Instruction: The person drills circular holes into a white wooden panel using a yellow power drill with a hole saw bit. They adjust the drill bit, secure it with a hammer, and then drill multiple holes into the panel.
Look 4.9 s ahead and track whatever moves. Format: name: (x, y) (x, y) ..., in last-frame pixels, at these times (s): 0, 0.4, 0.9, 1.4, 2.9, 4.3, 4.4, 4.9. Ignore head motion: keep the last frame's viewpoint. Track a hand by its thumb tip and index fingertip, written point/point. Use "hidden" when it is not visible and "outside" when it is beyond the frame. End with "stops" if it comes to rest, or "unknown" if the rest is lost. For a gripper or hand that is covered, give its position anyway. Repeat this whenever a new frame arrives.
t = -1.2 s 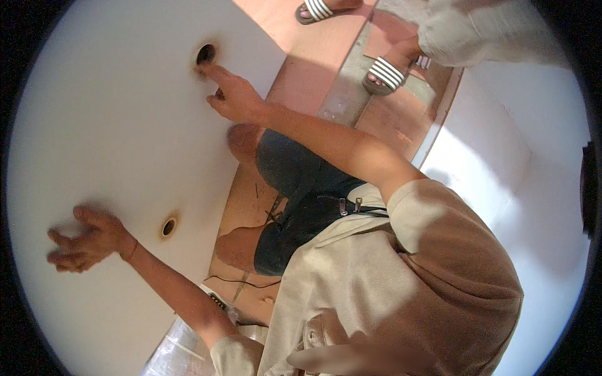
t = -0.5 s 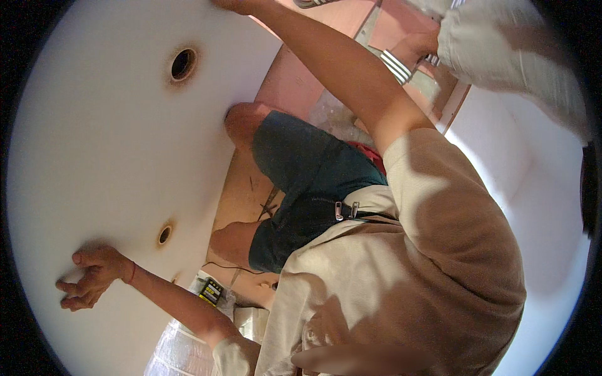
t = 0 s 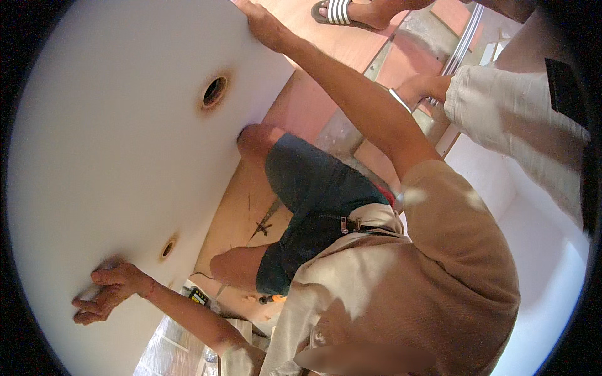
large white wooden panel with round holes: (132, 164) (121, 162) (111, 186) (87, 139) (131, 190) (139, 215) (133, 210) (130, 204)
left hand: (93, 274)/(72, 296) (96, 271)/(76, 293) (99, 267)/(79, 292) (101, 278)/(87, 302) (104, 281)/(93, 314) (95, 277)/(84, 300) (95, 274)/(84, 298) (95, 273)/(86, 316)
right hand: (227, 8)/(217, 12) (230, 2)/(216, 15) (231, 4)/(216, 13) (227, 13)/(208, 27) (172, 12)/(190, 12) (159, 5)/(175, 4) (163, 2)/(174, 9) (186, 0)/(190, 10)

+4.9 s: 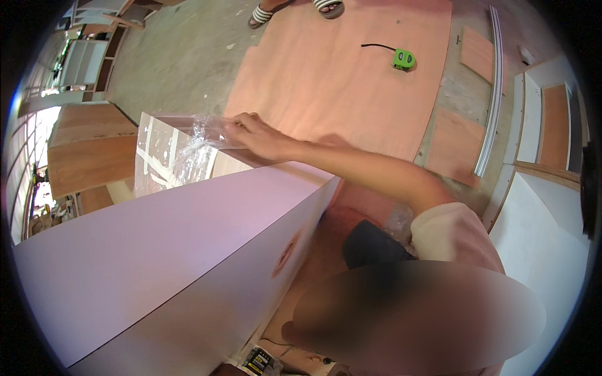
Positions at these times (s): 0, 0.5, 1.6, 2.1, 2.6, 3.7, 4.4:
large white wooden panel with round holes: (216, 310) (241, 304) (257, 301) (151, 288) (176, 311) (225, 357) (163, 354)
left hand: (198, 373)/outside (196, 368)/outside outside outside (209, 349)/(190, 360) (208, 356)/(192, 367) (251, 363)/(221, 370)
right hand: (231, 126)/(235, 127) (323, 163)/(309, 160) (324, 165)/(312, 161) (310, 161)/(288, 157) (298, 150)/(287, 140) (318, 253)/(322, 246) (420, 197)/(424, 192)

